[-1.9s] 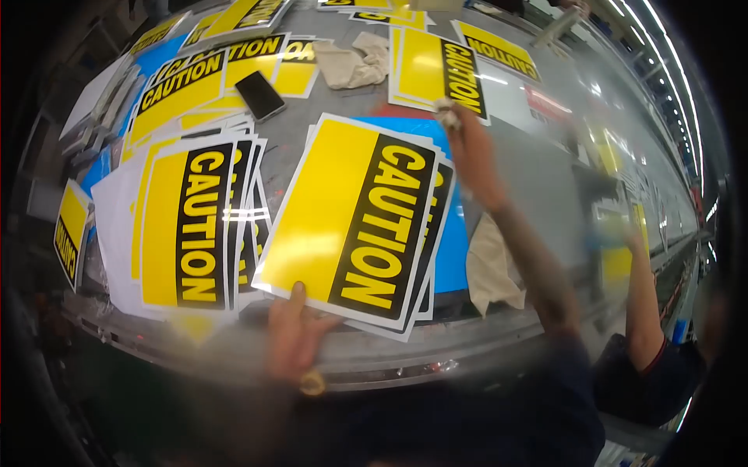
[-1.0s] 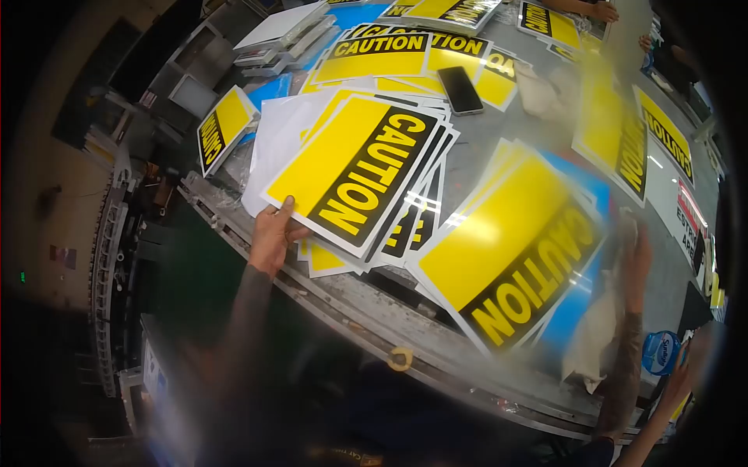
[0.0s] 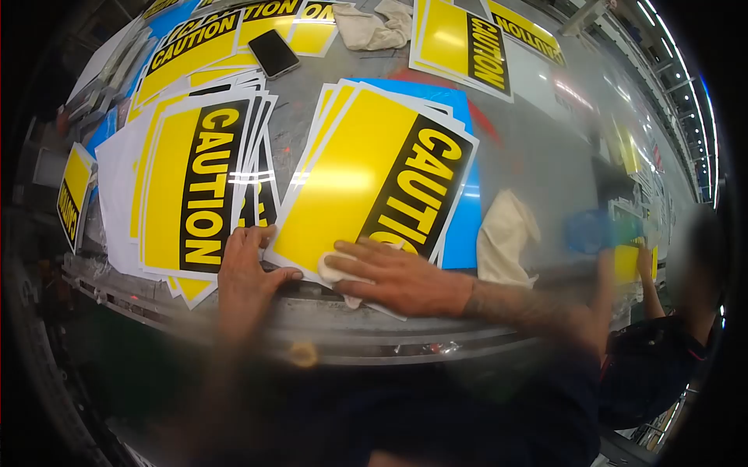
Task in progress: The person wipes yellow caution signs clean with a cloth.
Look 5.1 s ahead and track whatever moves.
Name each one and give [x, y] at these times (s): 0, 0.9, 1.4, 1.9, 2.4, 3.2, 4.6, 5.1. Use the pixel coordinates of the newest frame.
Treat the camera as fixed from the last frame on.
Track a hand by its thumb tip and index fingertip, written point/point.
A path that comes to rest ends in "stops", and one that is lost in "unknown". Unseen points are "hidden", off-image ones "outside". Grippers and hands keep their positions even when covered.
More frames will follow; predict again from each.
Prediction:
white wiping cloth: [335, 272] [356, 198] [433, 121] [375, 291] [342, 166] [340, 151] hidden hidden
yellow caution sign: [374, 193] [374, 193] [374, 193] [374, 193] [374, 193] [381, 203] [286, 118] [293, 105]
left hand: [297, 275]/[270, 229] [320, 271]/[307, 220] [322, 272]/[307, 223] [319, 269]/[308, 220] [321, 292]/[305, 231] [327, 305]/[334, 278] [162, 163]/[168, 145] [170, 152]/[187, 138]
right hand: [366, 271]/[340, 259] [373, 228]/[354, 200] [438, 147]/[429, 122] [406, 299]/[377, 300] [360, 186]/[338, 170] [354, 166]/[335, 161] [427, 135]/[424, 112] [431, 138]/[428, 116]

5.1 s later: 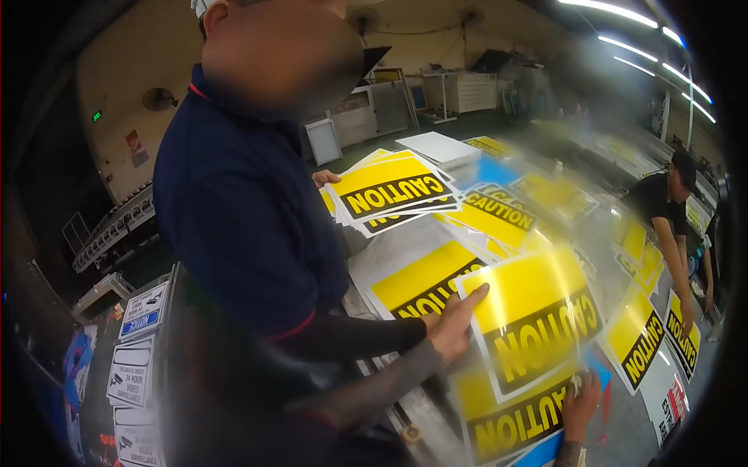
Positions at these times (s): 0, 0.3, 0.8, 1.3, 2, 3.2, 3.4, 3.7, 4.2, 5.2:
white wiping cloth: hidden [578, 385] hidden hidden hidden [605, 382] [605, 381] [604, 379] [599, 383] [590, 389]
yellow caution sign: [532, 318] [536, 318] [540, 338] [542, 339] [557, 349] [516, 240] [495, 220] [461, 208] [431, 272] hidden
yellow caution sign: [514, 414] [514, 414] [514, 414] [514, 414] [514, 414] [514, 414] [514, 414] [514, 414] [514, 414] [530, 404]
left hand: [484, 287]/[489, 287] [485, 287]/[491, 288] [501, 302]/[507, 299] [495, 303]/[502, 301] [516, 307]/[523, 305] [466, 207]/[456, 199] [439, 188]/[430, 181] [418, 243]/[417, 240] [427, 270]/[424, 266] [477, 396]/[471, 379]
right hand: [574, 389]/[582, 375] [573, 389]/[582, 374] [573, 390]/[587, 371] [575, 387]/[589, 370] [623, 379]/[619, 367] [618, 381]/[616, 372] [610, 371]/[610, 361] [614, 377]/[613, 366] [613, 377]/[613, 368] [607, 377]/[602, 376]

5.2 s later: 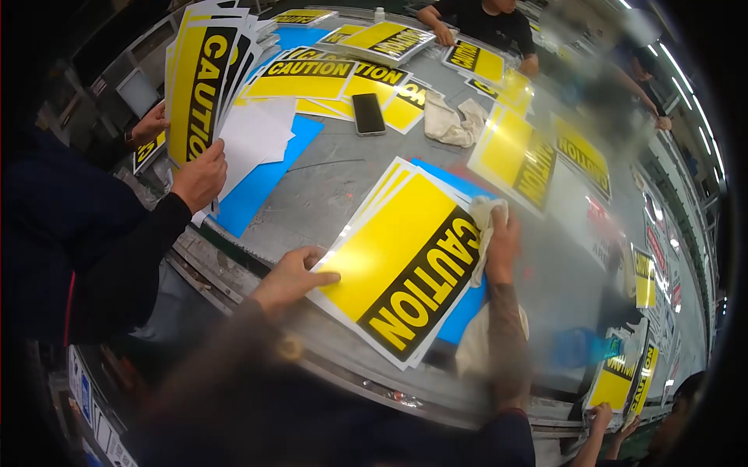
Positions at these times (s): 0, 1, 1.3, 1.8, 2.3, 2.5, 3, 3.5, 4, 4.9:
white wiping cloth: [484, 224] [481, 221] [481, 217] [440, 226] [424, 230] [372, 269] [442, 235] [350, 256] [461, 211] [439, 256]
yellow caution sign: [403, 266] [395, 269] [393, 267] [390, 253] [409, 258] [409, 255] [408, 251] [421, 261] [406, 261] [410, 258]
left hand: [339, 277]/[328, 258] [309, 291]/[310, 286] [309, 293]/[309, 289] [307, 276]/[304, 263] [347, 286]/[349, 273] [344, 284]/[346, 275] [348, 284]/[349, 274] [339, 268]/[354, 271] [346, 290]/[351, 270] [351, 278]/[359, 261]
right hand: [500, 207]/[493, 207] [497, 208]/[493, 205] [495, 207]/[491, 205] [435, 242]/[440, 210] [426, 250]/[415, 232] [405, 268]/[393, 248] [443, 253]/[437, 228] [352, 277]/[352, 241] [458, 228]/[460, 204] [444, 277]/[439, 249]

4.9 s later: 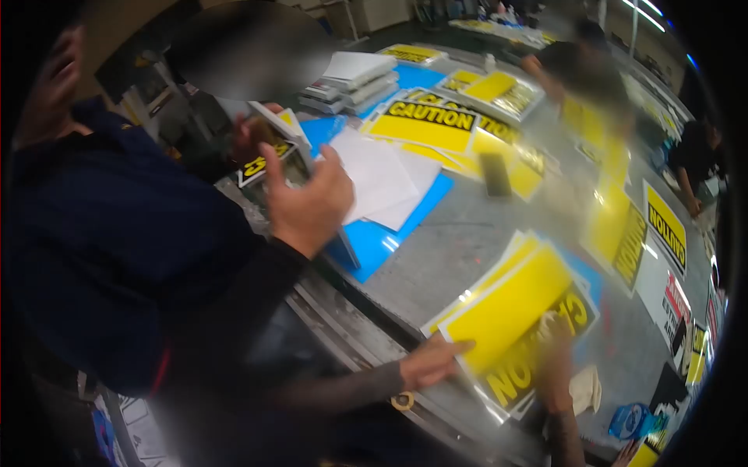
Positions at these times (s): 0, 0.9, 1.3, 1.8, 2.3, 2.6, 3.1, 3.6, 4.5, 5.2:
white wiping cloth: [547, 329] hidden hidden [556, 321] [552, 322] [551, 321] [529, 314] [530, 314] [522, 310] [568, 305]
yellow caution sign: [520, 327] [468, 232] [392, 220] stops
yellow caution sign: hidden [516, 327] [516, 327] [517, 318] [516, 321] [515, 323] [523, 313] [522, 307] stops
left hand: [473, 343]/[478, 325] [410, 260]/[404, 230] [337, 235]/[328, 247] [439, 333]/[433, 313] [439, 342]/[445, 311] [436, 325]/[440, 299] [471, 336]/[469, 320] [472, 335]/[470, 321] [466, 342]/[464, 325] [465, 341]/[462, 328]
right hand: [546, 348]/[549, 323] [585, 328]/[594, 302] [594, 325]/[604, 303] [551, 341]/[559, 314] [550, 336]/[553, 312] [548, 338]/[552, 313] [526, 329]/[529, 305] [510, 343]/[513, 321] [513, 328]/[512, 305] [561, 323]/[564, 305]

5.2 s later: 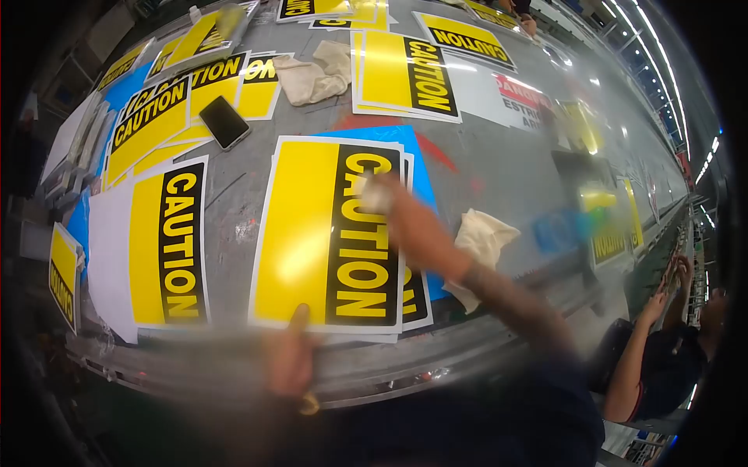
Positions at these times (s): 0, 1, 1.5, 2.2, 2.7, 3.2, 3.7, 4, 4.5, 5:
white wiping cloth: [374, 194] [395, 189] [405, 187] [405, 187] [405, 187] [408, 161] [335, 195] [322, 254] [355, 150] [373, 187]
yellow caution sign: [330, 231] [331, 227] [304, 241] [318, 222] [326, 225] [328, 228] [324, 229] [324, 229] [322, 233] [316, 228]
left hand: [303, 310]/[294, 295] [309, 299]/[305, 283] [266, 344]/[229, 276] [276, 354]/[209, 249] [269, 330]/[215, 284] [283, 304]/[280, 285] [292, 306]/[283, 287] stops
right hand: [387, 212]/[375, 193] [363, 161]/[352, 144] [309, 361]/[272, 294] [313, 353]/[279, 280] [320, 322]/[293, 271] [394, 168]/[411, 125] [345, 210]/[340, 182] [338, 238]/[336, 214] [355, 181]/[352, 161] [358, 174]/[360, 156]

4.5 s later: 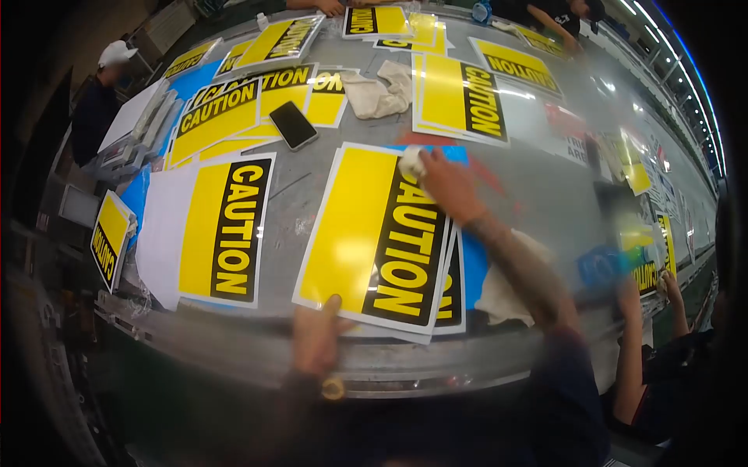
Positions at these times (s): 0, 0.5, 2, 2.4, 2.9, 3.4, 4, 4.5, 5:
white wiping cloth: [413, 163] [426, 197] [479, 246] [478, 248] [475, 244] [445, 261] [412, 191] [364, 224] [378, 181]
yellow caution sign: [374, 236] [369, 230] [226, 231] stops
yellow caution sign: hidden hidden [372, 241] [372, 241] [374, 239] [369, 232] [365, 224] [372, 229] [374, 230]
left hand: [338, 298]/[332, 282] [339, 296]/[332, 278] [183, 297]/[174, 312] [311, 323]/[289, 302] [312, 317]/[292, 316] [285, 291]/[294, 274] [339, 287]/[331, 274] [340, 281]/[339, 275] [337, 284]/[338, 276]
right hand: [410, 191]/[409, 174] [414, 183]/[417, 168] [480, 224]/[483, 215] [478, 223]/[475, 217] [472, 225]/[473, 220] [436, 269]/[443, 247] [415, 206]/[412, 182] [377, 223]/[360, 199] [390, 194]/[375, 167]

